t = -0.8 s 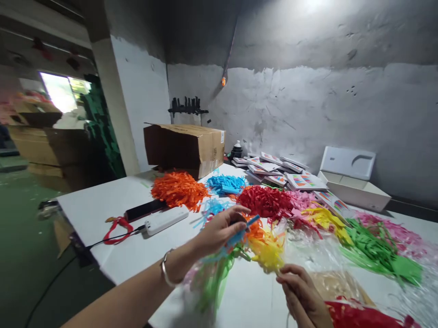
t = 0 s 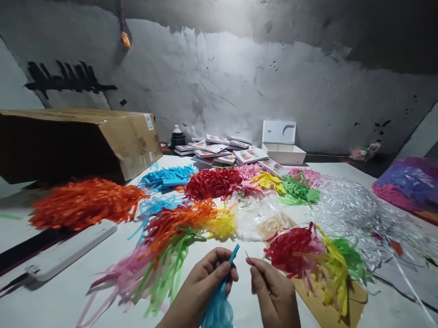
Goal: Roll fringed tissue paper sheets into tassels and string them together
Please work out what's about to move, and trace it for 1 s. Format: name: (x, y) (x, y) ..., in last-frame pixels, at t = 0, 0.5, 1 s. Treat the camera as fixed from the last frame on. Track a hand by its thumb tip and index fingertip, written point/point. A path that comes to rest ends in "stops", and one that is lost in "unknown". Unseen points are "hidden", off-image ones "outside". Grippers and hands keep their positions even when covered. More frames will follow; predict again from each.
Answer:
blue tissue paper tassel: (220, 298) (226, 309) (228, 312)
needle with white string: (248, 256) (246, 267) (246, 269)
left hand: (234, 261)/(235, 261) (239, 271)/(237, 273) (238, 274)/(237, 276)
right hand: (253, 268)/(245, 260) (251, 279)/(242, 276) (252, 284)/(243, 278)

